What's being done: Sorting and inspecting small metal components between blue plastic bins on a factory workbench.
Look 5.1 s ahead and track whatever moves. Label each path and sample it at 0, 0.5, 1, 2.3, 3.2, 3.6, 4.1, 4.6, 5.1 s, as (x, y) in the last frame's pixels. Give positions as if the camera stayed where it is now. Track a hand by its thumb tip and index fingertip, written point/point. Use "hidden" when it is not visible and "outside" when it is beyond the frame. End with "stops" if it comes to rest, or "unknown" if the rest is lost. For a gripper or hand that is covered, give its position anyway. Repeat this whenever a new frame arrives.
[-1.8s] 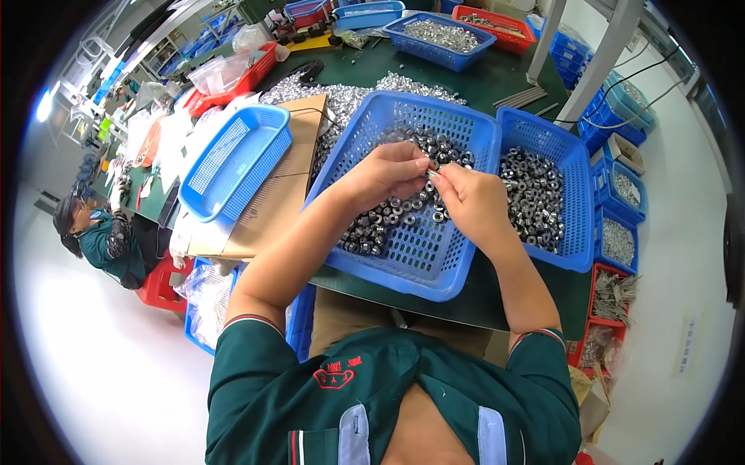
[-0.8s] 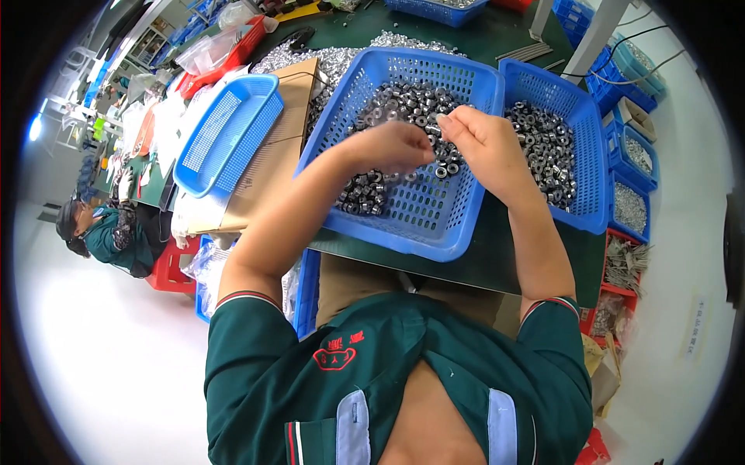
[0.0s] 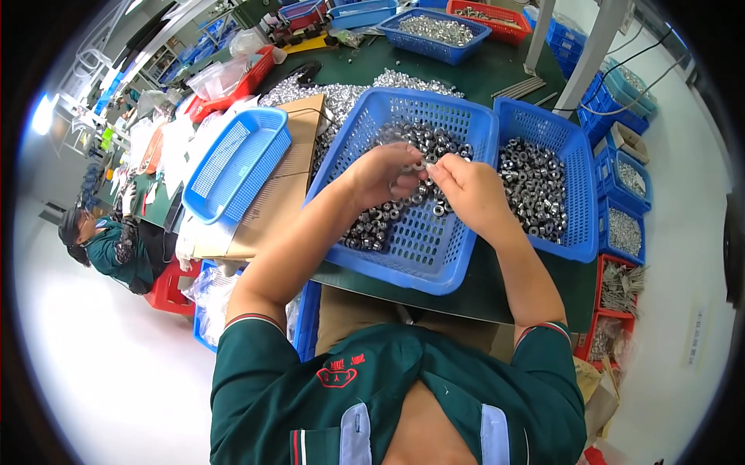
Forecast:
small metal pin tool: (427, 167) (428, 166) hidden (497, 175) (444, 170) (431, 178) (431, 168) (434, 159) (438, 176)
shiny metal nut: hidden hidden hidden hidden hidden hidden (430, 170) (428, 153) (432, 170)
left hand: (419, 154)/(417, 158) (423, 152)/(420, 159) (419, 152)/(417, 162) (520, 127)/(525, 123) (400, 187)/(406, 182) (422, 215)/(427, 210) (425, 181)/(435, 174) (419, 144)/(436, 144) (427, 158)/(433, 171)
right hand: (433, 168)/(445, 180) (431, 171)/(443, 177) (427, 176)/(434, 181) (502, 185)/(508, 185) (445, 174)/(456, 178) (434, 180)/(442, 179) (435, 172)/(445, 174) (439, 163)/(449, 168) (441, 183)/(450, 190)

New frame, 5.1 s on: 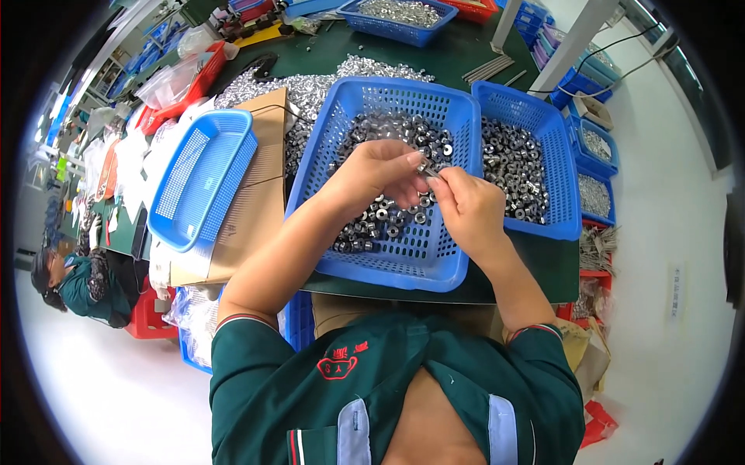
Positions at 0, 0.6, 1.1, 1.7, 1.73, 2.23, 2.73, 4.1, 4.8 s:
small metal pin tool: (430, 173) (431, 191) (440, 184) (442, 196) (442, 199) (445, 195) (439, 195) (449, 201) (433, 199)
shiny metal nut: (423, 166) (431, 184) (434, 180) hidden hidden hidden hidden hidden hidden
left hand: (418, 155)/(422, 167) (429, 177)/(427, 185) (429, 178)/(434, 174) (416, 175)/(418, 177) (414, 182)/(417, 182) (410, 203)/(413, 197) (427, 182)/(434, 178) (427, 208)/(424, 202) (419, 168)/(428, 166)
right hand: (434, 181)/(443, 186) (432, 197)/(445, 207) (441, 185)/(444, 209) (440, 199)/(453, 205) (441, 200)/(453, 206) (443, 200)/(453, 203) (441, 202)/(447, 200) (452, 199)/(448, 209) (438, 204)/(439, 206)

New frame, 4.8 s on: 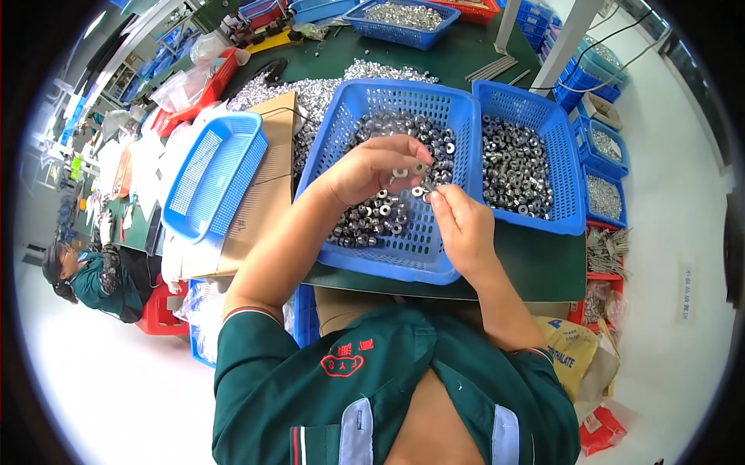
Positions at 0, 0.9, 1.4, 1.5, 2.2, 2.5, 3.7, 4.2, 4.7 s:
small metal pin tool: (430, 191) (425, 189) (434, 186) (432, 187) (427, 190) (428, 191) (444, 182) (417, 205) (390, 228)
shiny metal nut: hidden hidden hidden hidden hidden (415, 167) (439, 176) hidden hidden
left hand: (415, 160)/(424, 159) (426, 176)/(415, 184) (407, 154)/(415, 158) (408, 170)/(413, 169) (398, 215)/(396, 208) (409, 158)/(416, 163) (434, 174)/(439, 175) (504, 145)/(504, 145) (506, 156)/(509, 150)
right hand: (434, 195)/(437, 198) (426, 199)/(439, 207) (433, 188)/(437, 201) (432, 190)/(436, 202) (426, 192)/(434, 200) (433, 191)/(435, 194) (443, 189)/(440, 199) (414, 230)/(423, 230) (396, 237)/(402, 225)

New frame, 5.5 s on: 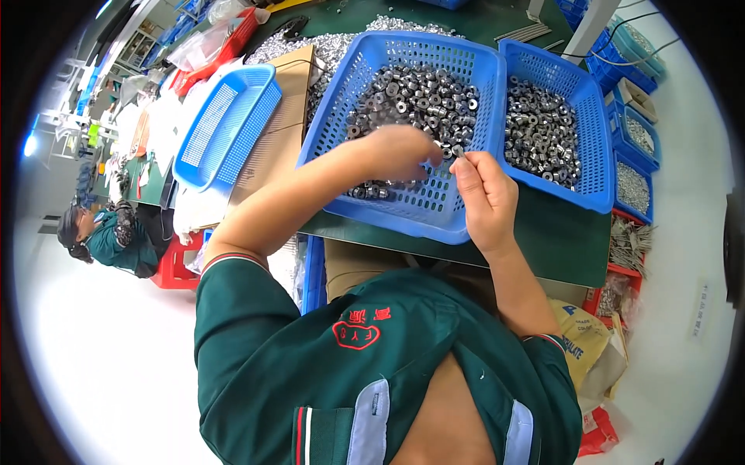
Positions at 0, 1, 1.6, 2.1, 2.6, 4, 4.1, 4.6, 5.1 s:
small metal pin tool: (459, 152) (441, 136) (439, 142) (446, 141) (441, 149) (438, 143) stops
shiny metal nut: hidden (436, 126) (436, 136) (423, 118) hidden hidden hidden hidden hidden
left hand: (422, 175)/(425, 162) (437, 111)/(441, 131) (437, 125)/(439, 137) (423, 108)/(433, 112) (419, 155)/(415, 148) (435, 122)/(437, 133) (430, 114)/(435, 126) (404, 163)/(407, 148) (418, 111)/(419, 113)
right hand: (459, 162)/(459, 168) (446, 144)/(448, 148) (440, 150)/(445, 155) (448, 142)/(442, 162) (443, 150)/(439, 164) (440, 151)/(446, 159) stops

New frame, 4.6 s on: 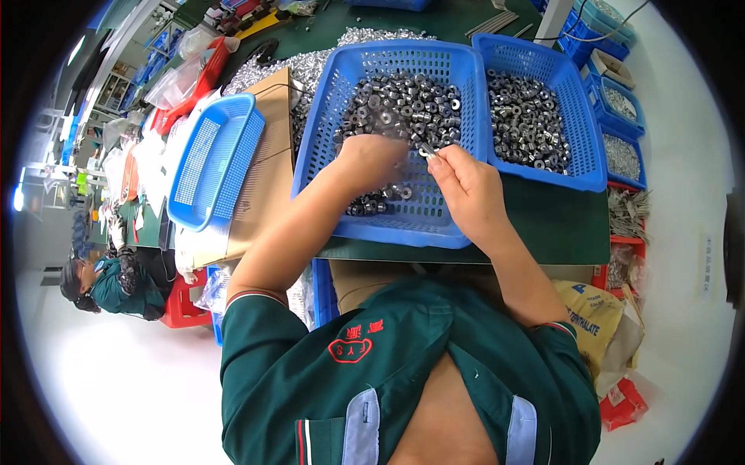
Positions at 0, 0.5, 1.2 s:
shiny metal nut: hidden (409, 131) (427, 144)
left hand: (396, 174)/(397, 158) (403, 121)/(404, 123) (421, 138)/(429, 139)

